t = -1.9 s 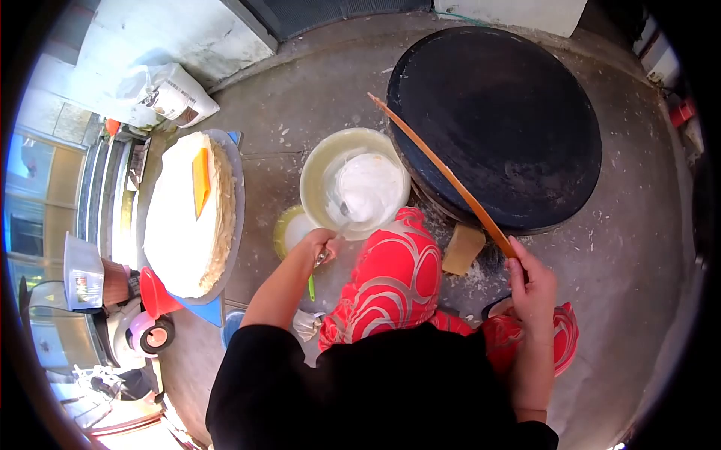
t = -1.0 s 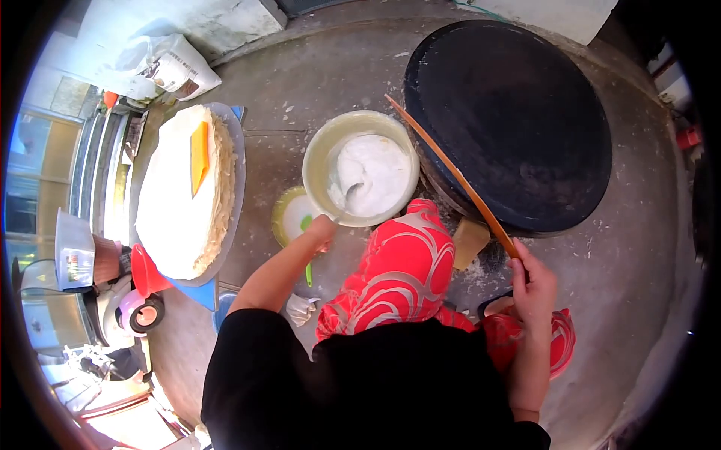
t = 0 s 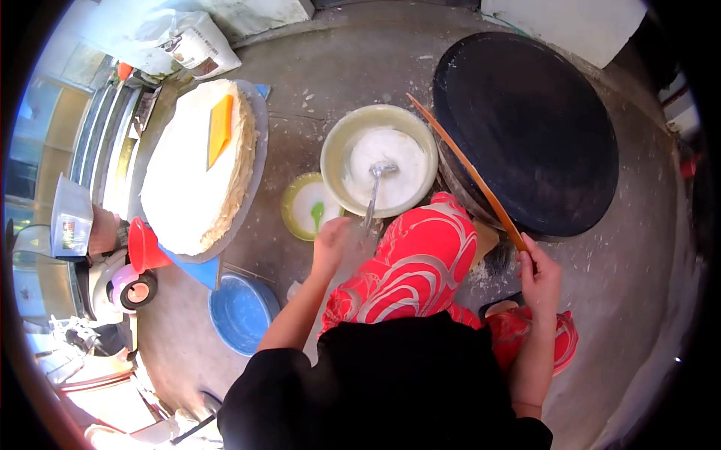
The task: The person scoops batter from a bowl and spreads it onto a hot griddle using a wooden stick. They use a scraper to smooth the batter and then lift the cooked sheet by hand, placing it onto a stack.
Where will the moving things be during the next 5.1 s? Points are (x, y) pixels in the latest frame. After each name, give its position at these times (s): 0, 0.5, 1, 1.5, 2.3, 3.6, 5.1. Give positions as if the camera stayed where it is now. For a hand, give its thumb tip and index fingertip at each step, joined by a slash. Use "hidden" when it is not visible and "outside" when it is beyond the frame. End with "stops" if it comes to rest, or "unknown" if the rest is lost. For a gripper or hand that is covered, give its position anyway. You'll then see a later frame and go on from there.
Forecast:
long flat wooden stick: (475, 175) (466, 176) (477, 186) (492, 197) (495, 202) (513, 217) (503, 212)
left hand: (348, 232)/(350, 224) outside outside (473, 344)/(475, 350) (473, 308)/(484, 308) (463, 308)/(469, 294) outside
right hand: (527, 254)/(527, 234) (518, 251)/(518, 234) (526, 259)/(526, 241) (532, 263)/(532, 247) (533, 267)/(534, 251) stops

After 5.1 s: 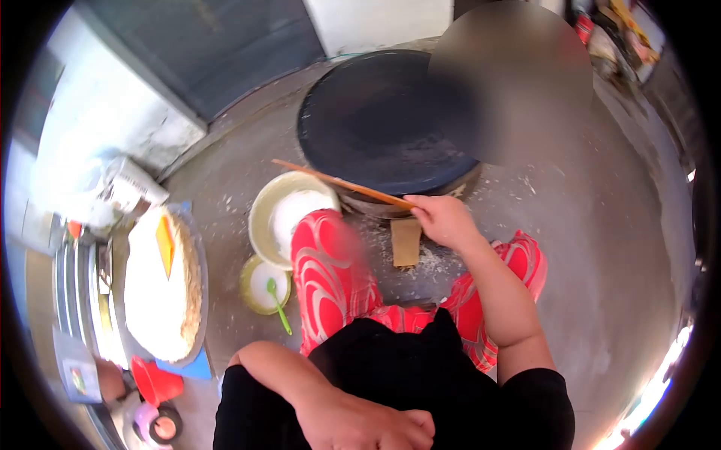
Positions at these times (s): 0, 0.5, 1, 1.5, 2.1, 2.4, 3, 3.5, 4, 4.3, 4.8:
metal ladle: (299, 245) (299, 245) (299, 245) (299, 245) (302, 250) (284, 246) (292, 253) (273, 248) (289, 245) (305, 246) (281, 232)
long flat wooden stick: (356, 188) (354, 191) (344, 191) (335, 197) (347, 191) stops
left hand: outside outside (310, 308)/(289, 285) (282, 288)/(271, 282) (311, 256)/(320, 262) (284, 261)/(282, 262) (286, 270)/(287, 272) (274, 265)/(276, 270) (286, 263)/(286, 267) (308, 262)/(310, 265) (285, 253)/(288, 253)
right hand: (416, 211)/(410, 200) (416, 211)/(409, 200) (413, 209)/(404, 199) (398, 211)/(387, 201) (409, 215)/(401, 203) (407, 212)/(401, 201) (406, 215)/(400, 205) (408, 216)/(401, 206) (406, 214)/(399, 204) stops

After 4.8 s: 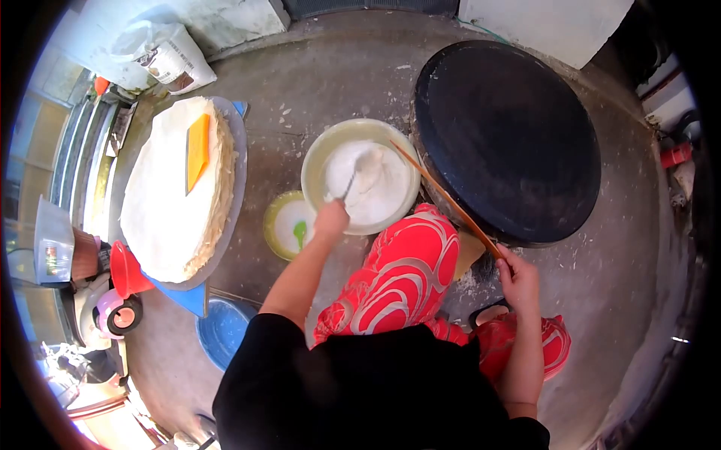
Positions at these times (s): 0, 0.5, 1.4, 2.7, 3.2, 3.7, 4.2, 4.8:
metal ladle: (347, 189) (357, 212) (341, 214) (326, 228) (310, 176) (421, 98) (436, 105) (452, 58)
long flat wooden stick: (453, 204) (453, 202) (454, 208) (458, 192) (482, 182) (526, 167) (493, 134) (491, 138)
left hand: (342, 216)/(343, 215) (351, 230)/(351, 232) (332, 226)/(329, 230) (316, 237)/(329, 245) (293, 206)/(312, 210) (408, 120)/(419, 125) (430, 135)/(435, 133) (437, 71)/(452, 75)
right hand: (502, 263)/(501, 248) (504, 263)/(503, 249) (504, 266)/(502, 253) (507, 258)/(506, 244) (514, 262)/(518, 246) (544, 247)/(552, 227) (519, 196)/(519, 171) (533, 208)/(528, 180)

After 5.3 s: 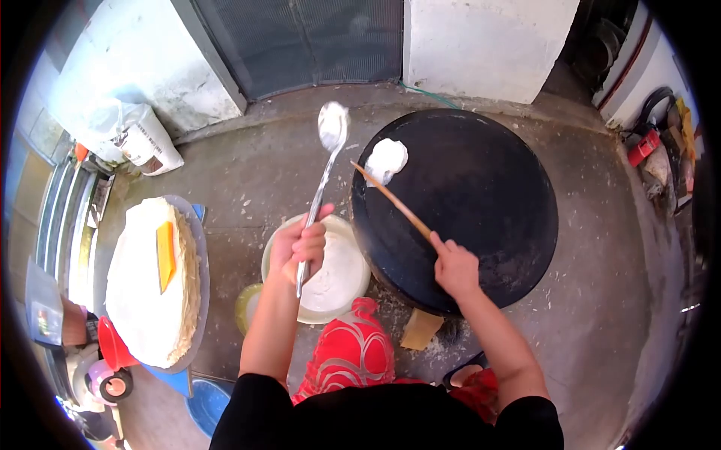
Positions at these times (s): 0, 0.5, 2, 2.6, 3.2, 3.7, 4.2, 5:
metal ladle: (319, 197) (307, 285) (307, 289) (304, 289) (305, 289) (302, 287) (298, 285) (313, 274)
long flat wooden stick: (406, 210) (439, 191) (437, 167) (480, 181) (510, 189) (479, 199) (521, 190) (550, 214)
left hand: (308, 215)/(329, 207) (301, 300)/(312, 293) (304, 302)/(313, 295) (301, 299)/(310, 295) (301, 299)/(311, 295) (297, 297)/(307, 293) (293, 293)/(303, 288) (306, 286)/(321, 279)
right hand: (442, 258)/(436, 235) (456, 229)/(457, 207) (452, 211)/(457, 188) (476, 223)/(491, 201) (501, 230)/(516, 206) (475, 249)/(494, 222) (513, 227)/(528, 208) (550, 241)/(547, 231)

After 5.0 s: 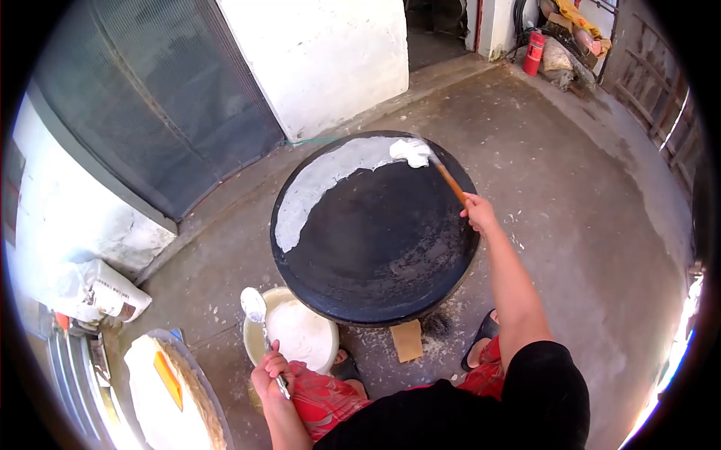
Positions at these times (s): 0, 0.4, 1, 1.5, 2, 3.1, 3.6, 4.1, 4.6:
metal ladle: (267, 342) (268, 343) (269, 343) (267, 345) (265, 346) hidden (254, 357) (250, 361) (249, 363)
long flat wooden stick: (449, 180) (429, 192) (412, 198) (389, 218) (389, 219) (385, 249) (362, 318) (298, 295) (321, 326)
right hand: (463, 202)/(457, 194) (444, 209)/(439, 204) (432, 216)/(429, 210) (414, 244)/(411, 236) (417, 241)/(413, 235) (410, 278)/(406, 269) (397, 354)/(392, 339) (308, 326)/(306, 299) (326, 360)/(330, 330)

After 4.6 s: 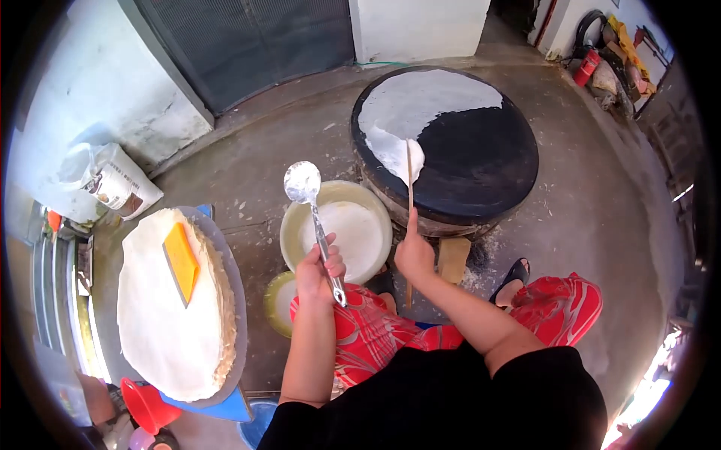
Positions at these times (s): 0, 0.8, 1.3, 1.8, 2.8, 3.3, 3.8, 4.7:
metal ladle: (320, 233) (325, 233) (335, 232) (341, 230) (355, 221) (364, 212) (365, 204) (378, 198)
long flat wooden stick: (411, 202) (442, 217) (443, 217) (488, 216) (533, 181) (523, 175) (528, 161) (531, 128)
left hand: (316, 244)/(331, 236) (321, 243)/(337, 236) (331, 241)/(345, 234) (335, 238)/(349, 232) (347, 227)/(364, 220) (359, 221)/(372, 214) (361, 213)/(375, 206) (371, 209)/(385, 202)
right hand: (405, 243)/(419, 210) (434, 259)/(450, 224) (456, 252)/(459, 222) (489, 251)/(491, 226) (541, 213)/(541, 193) (541, 202)/(537, 184) (553, 180)/(544, 168) (539, 143)/(536, 134)

